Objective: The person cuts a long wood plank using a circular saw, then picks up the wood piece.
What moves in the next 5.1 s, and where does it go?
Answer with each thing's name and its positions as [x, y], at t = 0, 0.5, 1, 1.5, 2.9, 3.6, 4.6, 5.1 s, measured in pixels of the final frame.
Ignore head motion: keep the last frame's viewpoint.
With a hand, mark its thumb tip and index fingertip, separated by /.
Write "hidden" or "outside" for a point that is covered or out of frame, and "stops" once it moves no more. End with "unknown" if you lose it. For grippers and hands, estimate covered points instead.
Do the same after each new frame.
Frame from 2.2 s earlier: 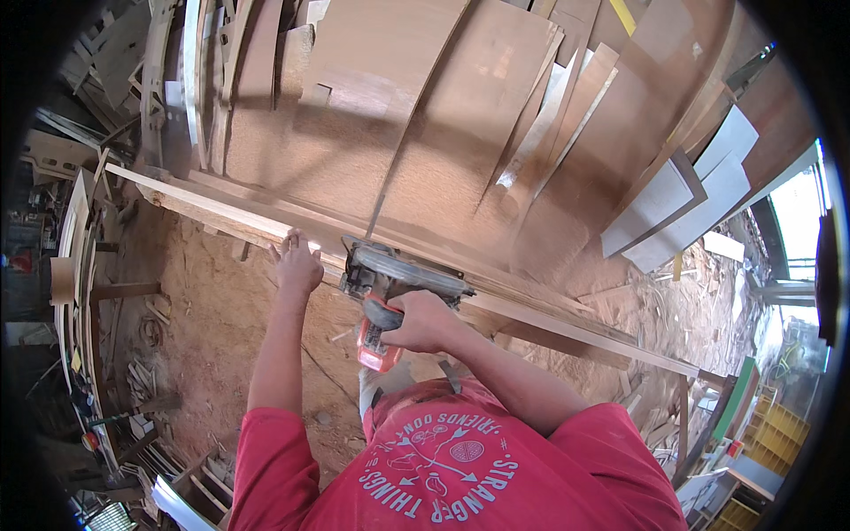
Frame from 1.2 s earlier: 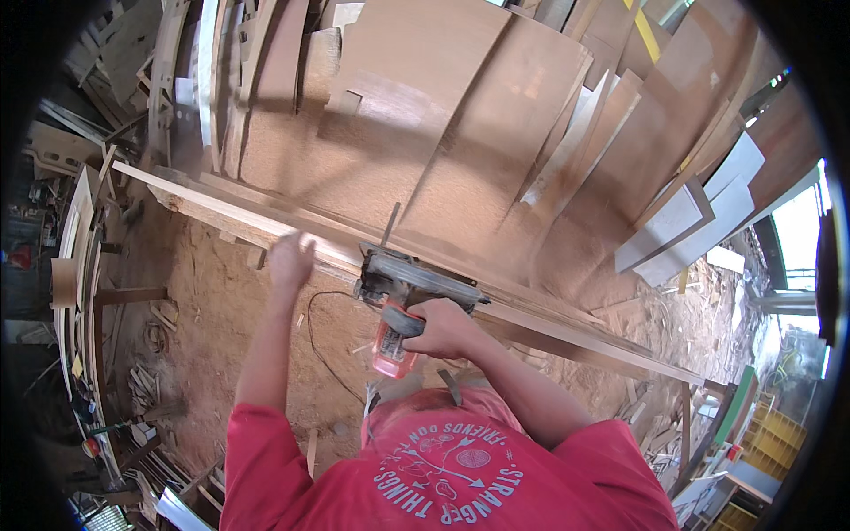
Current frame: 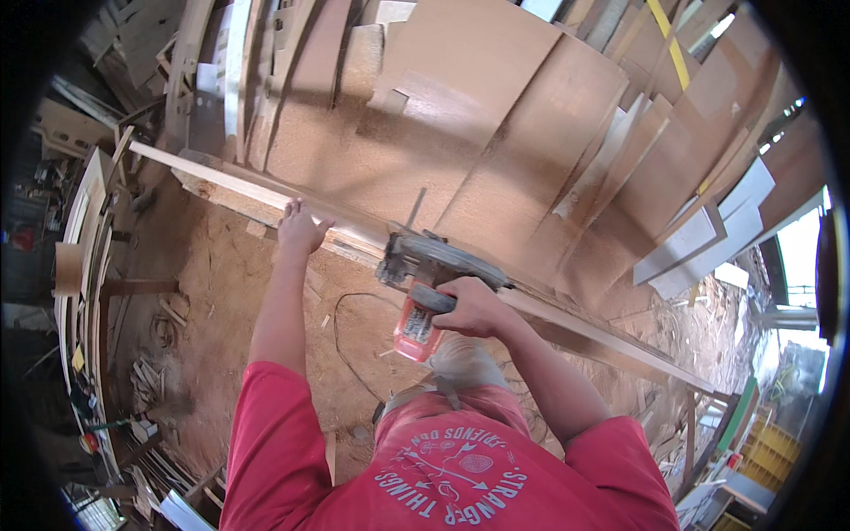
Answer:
red and grey circular saw: [432, 283] [398, 264] [359, 251] [340, 241] [248, 202] [243, 197] [216, 188] [197, 180]
left hand: [330, 223]/[298, 200] [317, 223]/[300, 202] [300, 216]/[296, 203] [260, 194]/[232, 178] [240, 203]/[243, 182] [188, 170]/[189, 157] [194, 173]/[193, 164] [196, 174]/[194, 164]
right hand: [437, 324]/[445, 310] [386, 306]/[393, 292] [358, 294]/[370, 281] [339, 289]/[351, 276] [241, 232]/[257, 227] [227, 226]/[246, 218] [200, 217]/[217, 212] [183, 208]/[199, 203]

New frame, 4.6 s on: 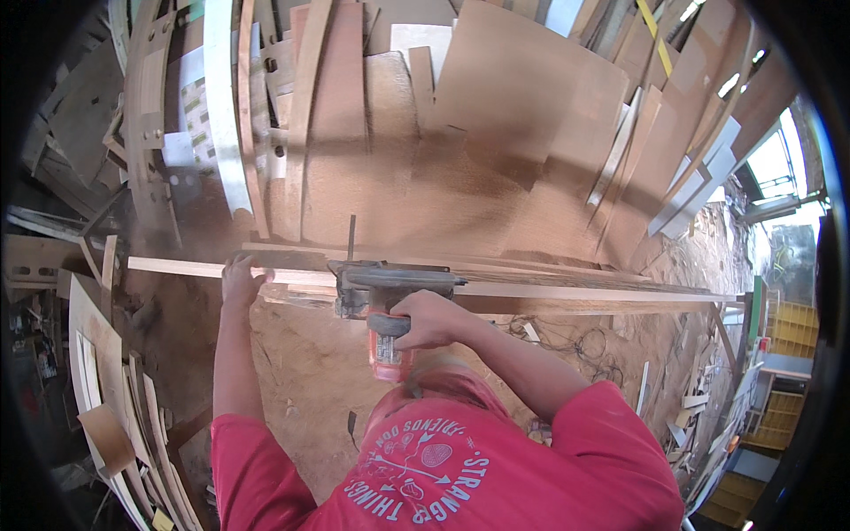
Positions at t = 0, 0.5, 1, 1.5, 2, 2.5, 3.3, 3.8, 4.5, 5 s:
red and grey circular saw: [393, 300] [347, 297] [317, 294] [304, 294] [313, 295] [396, 301] [339, 295] [316, 292] [282, 289] [273, 286]
left hand: [268, 277]/[259, 265] [276, 278]/[264, 266] [280, 280]/[268, 272] [170, 262]/[149, 277] [172, 264]/[159, 273] [212, 256]/[195, 268] [206, 262]/[190, 274] [218, 251]/[192, 271] stops
right hand: [402, 344]/[406, 327] [362, 342]/[369, 325] [334, 338]/[342, 320] [328, 337]/[339, 317] [335, 346]/[341, 325] [424, 345]/[428, 325] [364, 340]/[372, 319] [335, 335]/[344, 318] [291, 329]/[304, 313] [267, 328]/[280, 313]

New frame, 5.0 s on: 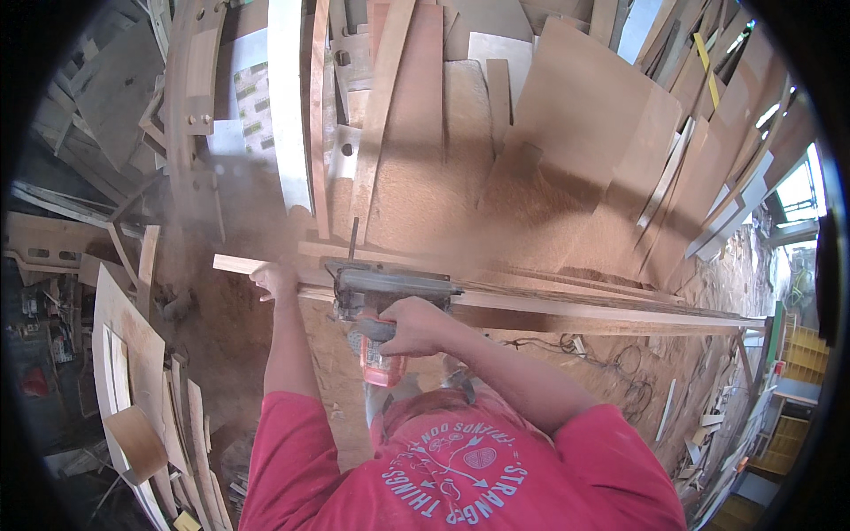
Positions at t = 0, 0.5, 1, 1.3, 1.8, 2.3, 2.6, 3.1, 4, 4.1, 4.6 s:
red and grey circular saw: [388, 304] [359, 307] [361, 299] [351, 297] [329, 294] [308, 290] [290, 297] [289, 289] [284, 299] [287, 295] [282, 289]
left hand: [287, 256]/[257, 274] [276, 261]/[247, 278] [217, 265]/[204, 269] [215, 268]/[213, 269] [215, 268]/[214, 269] [218, 265]/[218, 267] [209, 284]/[206, 276] [314, 504]/[309, 491] [485, 317]/[486, 292] [486, 310]/[487, 282] [494, 305]/[495, 279]
right hand: [385, 350]/[392, 333] [356, 350]/[349, 329] [353, 350]/[362, 332] [352, 348]/[362, 331] [328, 342]/[338, 325] [300, 335]/[312, 320] [290, 338]/[294, 318] [280, 319]/[295, 313] [277, 325]/[289, 318] [278, 324]/[288, 316] [272, 318]/[281, 311]

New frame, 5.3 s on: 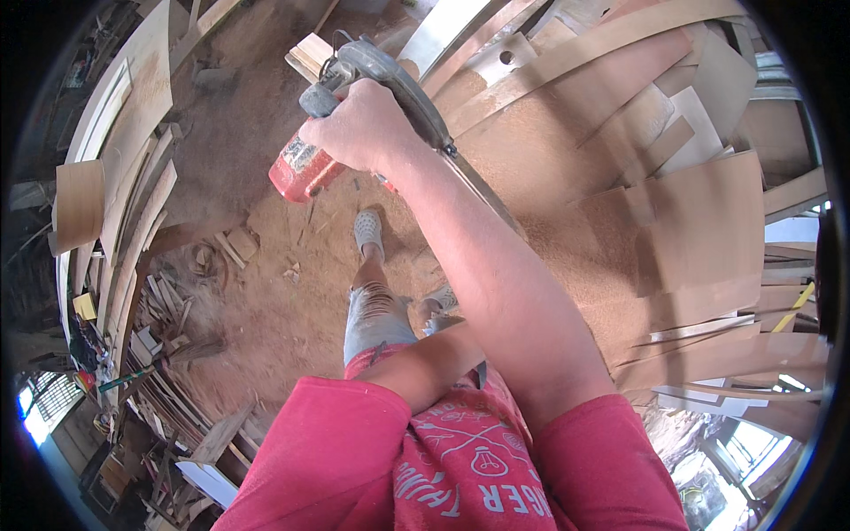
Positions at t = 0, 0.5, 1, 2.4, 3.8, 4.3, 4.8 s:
red and grey circular saw: [352, 109] [333, 96] [310, 73] [294, 64] [534, 216] [595, 367] [510, 435]
right hand: [314, 131]/[330, 135] [294, 107]/[314, 116] [275, 85]/[293, 93] [267, 72]/[286, 79] [535, 281]/[547, 251] [574, 402]/[588, 382] [492, 460]/[521, 453]

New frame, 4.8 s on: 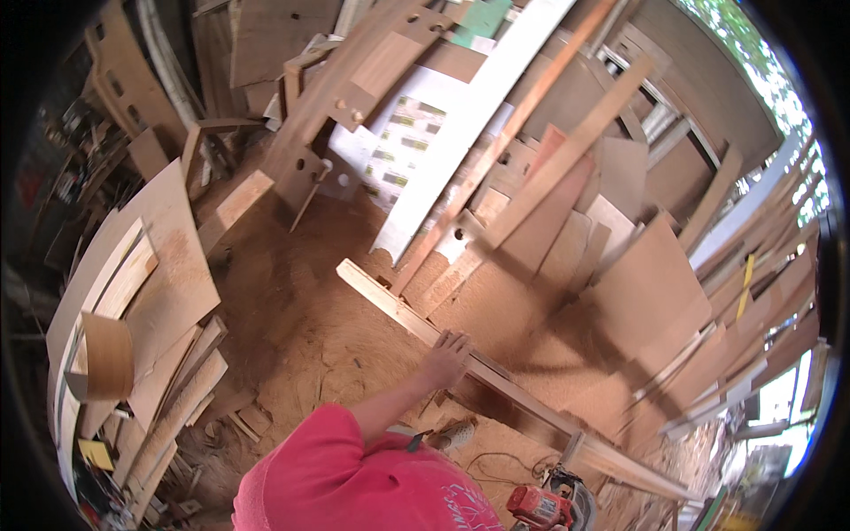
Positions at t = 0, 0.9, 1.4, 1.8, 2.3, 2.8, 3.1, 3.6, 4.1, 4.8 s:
red and grey circular saw: [555, 504] outside outside outside outside outside outside outside outside outside
long pale wood plank: [538, 409] [538, 409] [538, 409] [538, 409] [538, 409] [538, 409] [538, 409] [538, 409] [538, 409] [661, 487]
left hand: [467, 364]/[471, 345] [508, 380]/[512, 365] [590, 458]/[597, 452] [631, 486]/[637, 482] [660, 483]/[663, 474] [663, 468]/[658, 467] [668, 462]/[661, 458] [671, 460]/[663, 455] [657, 472]/[655, 472] [637, 483]/[632, 482]
right hand: [550, 524]/[569, 512] outside outside outside outside outside [572, 529]/[573, 529] outside/[551, 530] [554, 529]/[551, 528] [656, 488]/[666, 478]

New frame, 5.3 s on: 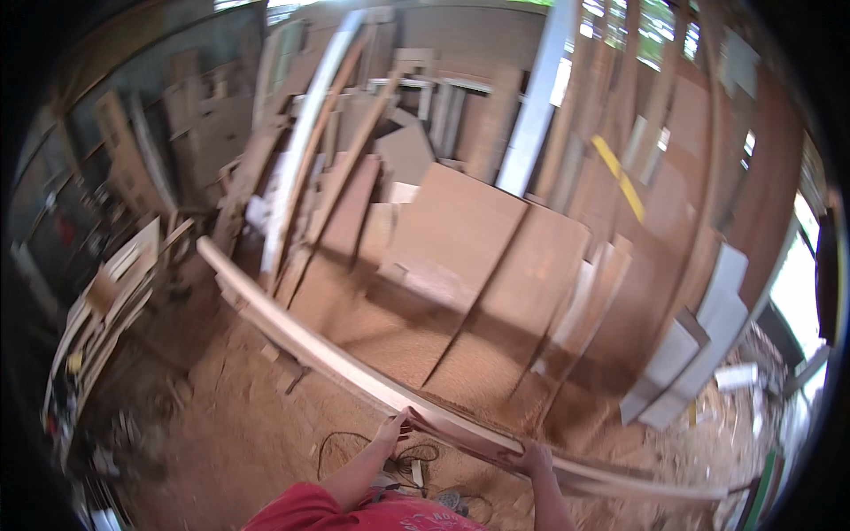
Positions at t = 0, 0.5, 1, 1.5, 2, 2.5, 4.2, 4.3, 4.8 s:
long pale wood plank: [445, 422] [404, 436] [368, 325] [367, 225] [408, 160] [412, 155] [496, 447] [498, 450] [468, 438]
left hand: [401, 409]/[403, 416] [361, 417]/[384, 411] [308, 349]/[333, 326] [287, 267]/[289, 237] [273, 122]/[282, 93] [300, 146]/[329, 82] [458, 436]/[469, 424] [458, 440]/[462, 430] [405, 415]/[413, 409]
right hand: [499, 456]/[515, 446] [465, 496]/[498, 490] [443, 434]/[457, 448] [381, 373]/[385, 395] [391, 317]/[375, 336] [336, 311]/[336, 319] [526, 457]/[525, 470] [533, 458]/[536, 467] [464, 473]/[466, 481]

